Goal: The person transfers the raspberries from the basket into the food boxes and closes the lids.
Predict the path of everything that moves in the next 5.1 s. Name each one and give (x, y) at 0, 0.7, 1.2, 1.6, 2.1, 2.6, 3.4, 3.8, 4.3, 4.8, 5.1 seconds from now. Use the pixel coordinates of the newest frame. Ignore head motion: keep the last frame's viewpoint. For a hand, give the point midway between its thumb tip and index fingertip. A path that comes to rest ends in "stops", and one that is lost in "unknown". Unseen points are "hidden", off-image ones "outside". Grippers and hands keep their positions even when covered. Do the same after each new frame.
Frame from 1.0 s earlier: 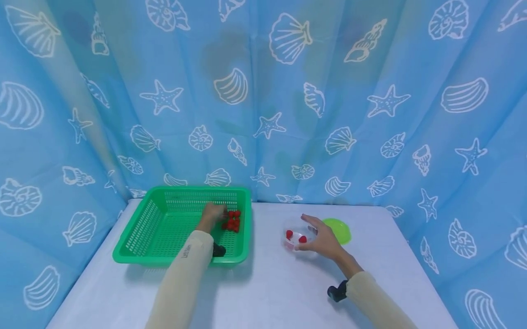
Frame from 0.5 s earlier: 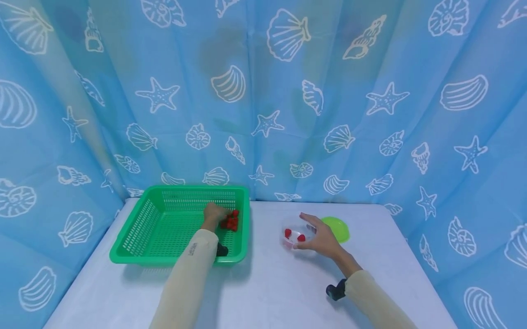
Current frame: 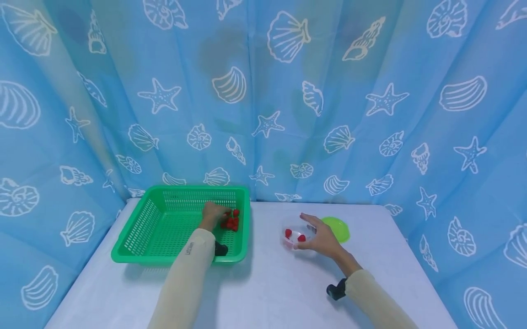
red raspberry: (227, 214) (233, 198) (245, 190) (262, 194) (285, 208) (292, 224) hidden hidden (298, 237) (293, 238) (293, 238)
left hand: (232, 209) (239, 194) (251, 183) (267, 185) (288, 200) (296, 215) (302, 223) (302, 227) (302, 227) (298, 216) (285, 199)

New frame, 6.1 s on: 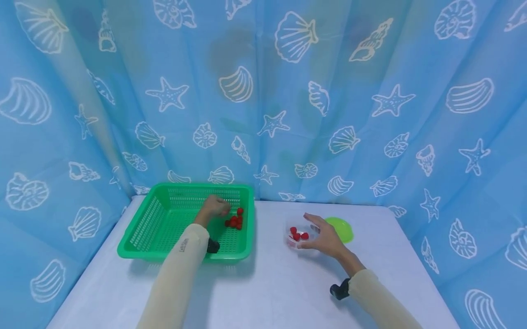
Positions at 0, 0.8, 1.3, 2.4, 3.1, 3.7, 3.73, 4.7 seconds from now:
red raspberry: (234, 218) (235, 219) (234, 219) (244, 193) (273, 194) (290, 214) (291, 215) (301, 232)
left hand: (235, 206) (241, 214) (240, 213) (251, 187) (279, 187) (295, 206) (296, 207) (309, 225)

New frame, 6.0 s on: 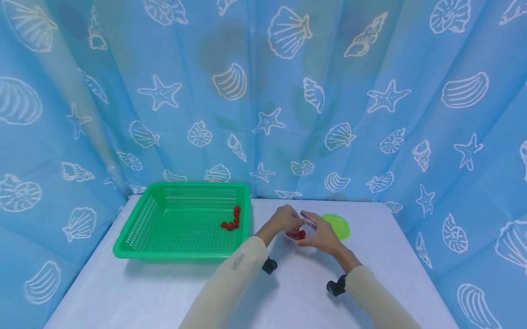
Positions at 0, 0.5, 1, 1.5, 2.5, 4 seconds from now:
left hand: (305, 220) (277, 190) (241, 191) (232, 198) (243, 209) (247, 197)

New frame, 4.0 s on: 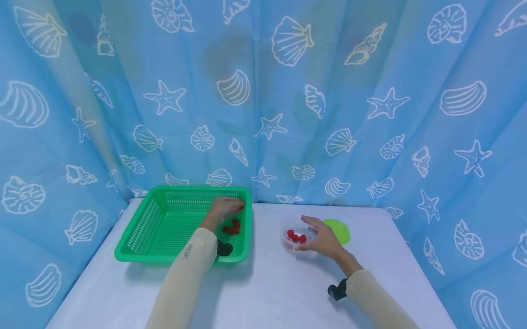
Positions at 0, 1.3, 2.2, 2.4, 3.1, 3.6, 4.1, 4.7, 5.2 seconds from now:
red raspberry: (241, 207) (265, 197) (295, 223) (299, 223) (303, 233) hidden hidden (305, 237) (305, 237)
left hand: (248, 201) (269, 194) (297, 218) (300, 219) (305, 228) (305, 229) (305, 230) (297, 214) (255, 191)

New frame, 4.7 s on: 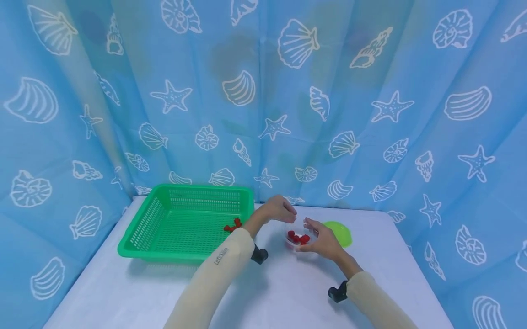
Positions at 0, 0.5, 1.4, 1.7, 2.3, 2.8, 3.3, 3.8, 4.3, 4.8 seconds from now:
red raspberry: (237, 221) (237, 221) (237, 221) (237, 221) (239, 220) (238, 217) (240, 208) (250, 195) (274, 203) (287, 216)
left hand: (299, 215) (258, 191) (237, 209) (240, 214) (244, 217) (243, 215) (247, 203) (255, 189) (278, 196) (291, 208)

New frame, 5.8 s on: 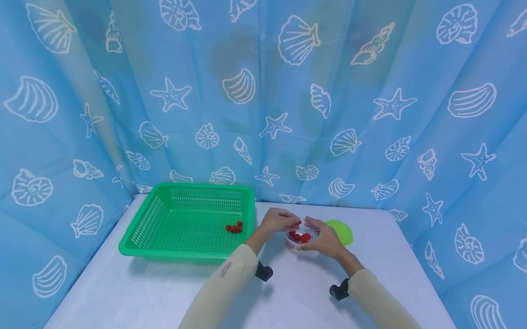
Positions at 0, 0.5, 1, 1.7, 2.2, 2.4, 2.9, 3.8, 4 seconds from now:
left hand: (301, 217) (302, 219) (303, 223) (303, 223) (287, 196) (268, 189) (235, 206) (236, 223) (234, 221)

